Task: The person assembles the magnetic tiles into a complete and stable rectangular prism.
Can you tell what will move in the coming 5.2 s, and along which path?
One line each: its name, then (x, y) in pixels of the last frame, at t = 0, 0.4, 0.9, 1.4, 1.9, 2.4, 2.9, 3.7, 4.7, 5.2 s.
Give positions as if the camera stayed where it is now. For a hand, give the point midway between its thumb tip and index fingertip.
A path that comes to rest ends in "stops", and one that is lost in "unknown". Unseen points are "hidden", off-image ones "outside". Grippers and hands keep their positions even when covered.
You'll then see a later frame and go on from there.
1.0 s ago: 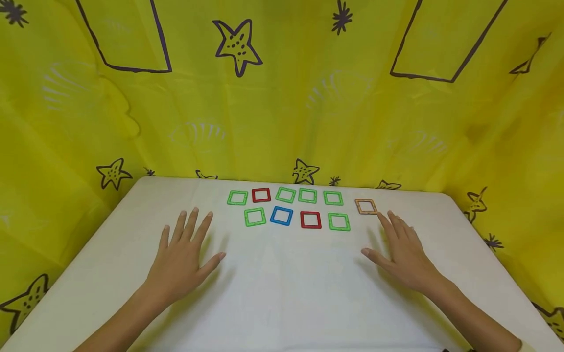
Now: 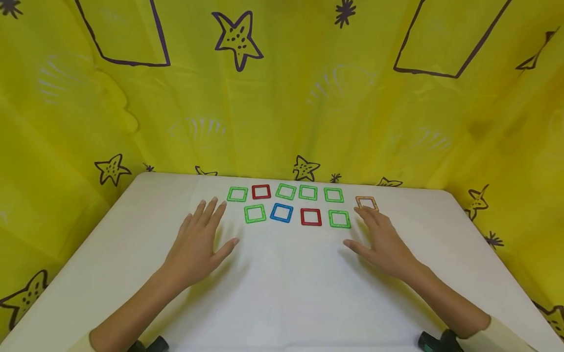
left hand: (233, 222) (242, 219) (254, 217) (261, 214) (273, 212) (279, 210) (284, 209) (288, 213) (288, 220) (289, 221)
right hand: (355, 226) (348, 224) (336, 224) (329, 220) (324, 218) (320, 215) (319, 215) (317, 217) (311, 221) (310, 222)

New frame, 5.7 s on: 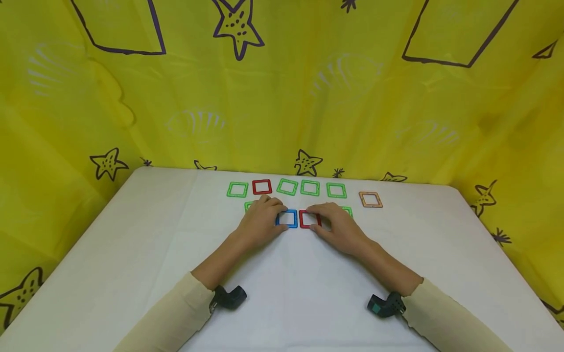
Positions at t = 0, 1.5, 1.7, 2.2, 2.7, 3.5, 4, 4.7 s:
left hand: (292, 218) (293, 218) (293, 219) (293, 219) (291, 216) (273, 209) (267, 210) (264, 209)

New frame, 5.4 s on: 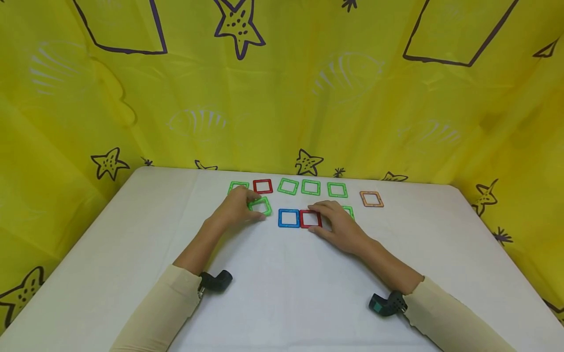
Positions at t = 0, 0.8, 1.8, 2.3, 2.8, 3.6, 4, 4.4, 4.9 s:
green square magnetic tile: (260, 207) (264, 202) (272, 200) (275, 203) (277, 207) stops
left hand: (266, 208) (270, 203) (277, 203) (280, 206) (282, 209) stops

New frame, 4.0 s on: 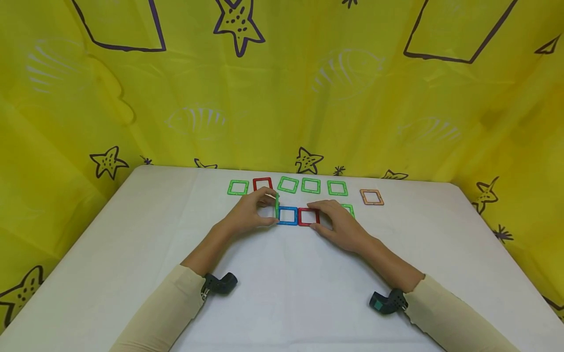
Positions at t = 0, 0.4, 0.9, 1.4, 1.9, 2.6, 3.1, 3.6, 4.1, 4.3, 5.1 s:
green square magnetic tile: (349, 209) (349, 209) (349, 209) (349, 209) (349, 209) (349, 209) (343, 214) (342, 213) (339, 210) (338, 210) (335, 207)
right hand: (313, 216) (313, 216) (313, 214) (323, 211) (338, 211) (348, 214) (350, 214) (350, 213) (352, 209) stops

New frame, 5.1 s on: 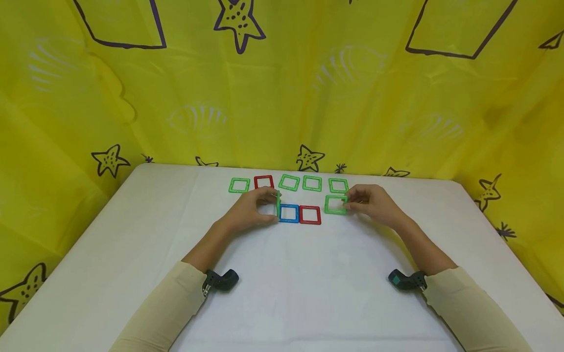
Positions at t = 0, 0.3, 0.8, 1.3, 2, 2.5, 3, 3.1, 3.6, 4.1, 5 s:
green square magnetic tile: (336, 203) (332, 204) (320, 205) (315, 208) (305, 209) (301, 211) (298, 211) (296, 211) (291, 212) stops
right hand: (350, 205) (346, 203) (335, 206) (329, 209) (318, 212) (314, 212) (311, 212) (310, 213) (305, 213) (303, 214) (302, 216)

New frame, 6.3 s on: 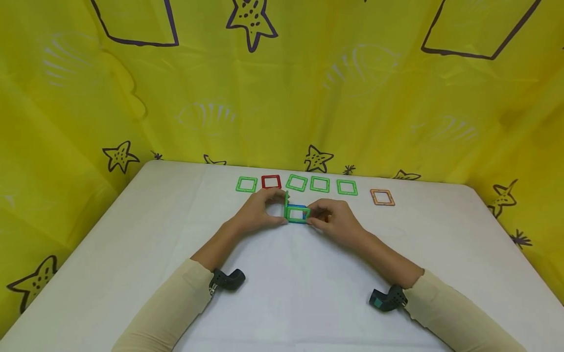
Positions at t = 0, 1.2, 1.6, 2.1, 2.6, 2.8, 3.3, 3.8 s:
right hand: (310, 218) (304, 233) (306, 222) stops

